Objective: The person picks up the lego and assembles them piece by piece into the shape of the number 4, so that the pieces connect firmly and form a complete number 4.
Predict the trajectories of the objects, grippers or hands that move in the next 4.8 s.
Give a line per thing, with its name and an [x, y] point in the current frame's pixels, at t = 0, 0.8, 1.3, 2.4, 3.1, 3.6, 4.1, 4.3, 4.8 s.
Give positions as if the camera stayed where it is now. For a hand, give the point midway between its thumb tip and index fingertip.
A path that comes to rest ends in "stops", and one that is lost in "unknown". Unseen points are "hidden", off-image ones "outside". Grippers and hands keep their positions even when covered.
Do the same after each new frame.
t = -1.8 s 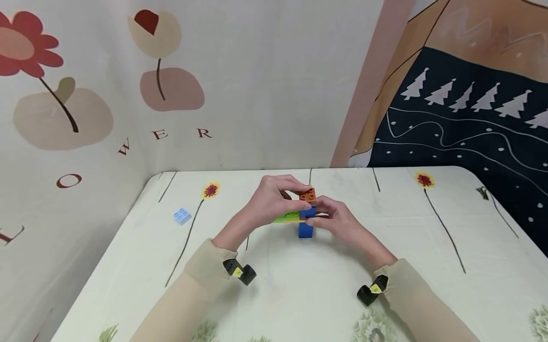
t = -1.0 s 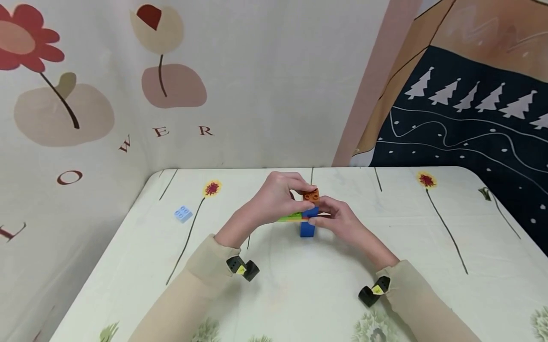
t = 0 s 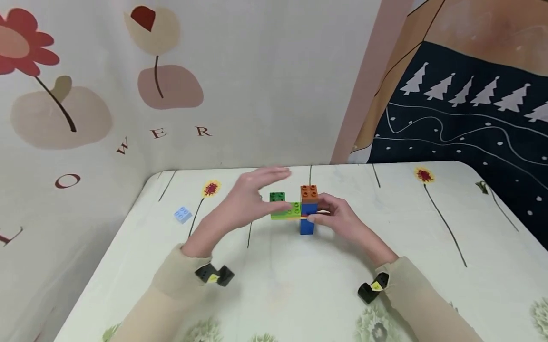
light blue lego brick: [182, 215] [182, 215] [182, 214] [199, 211] [223, 201] [242, 195] [261, 195] [260, 190] [270, 191]
left hand: [283, 193] [179, 208] [176, 217] [194, 212] [219, 203] [238, 198] [257, 196] [257, 193] [266, 193]

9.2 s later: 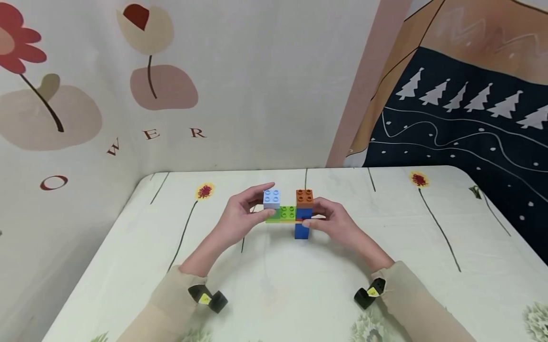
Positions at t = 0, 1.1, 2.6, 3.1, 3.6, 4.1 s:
light blue lego brick: [271, 199] [271, 200] [276, 172] [274, 172] [275, 175] [277, 184]
multicolored lego number 4 assembly: [293, 219] [292, 219] [295, 198] [293, 196] [294, 199] [295, 203]
orange lego brick: [304, 198] [304, 198] [302, 172] [300, 171] [299, 174] [300, 183]
left hand: [267, 199] [261, 214] [264, 190] [264, 190] [265, 193] [267, 198]
right hand: [296, 216] [296, 215] [299, 187] [298, 187] [297, 192] [297, 197]

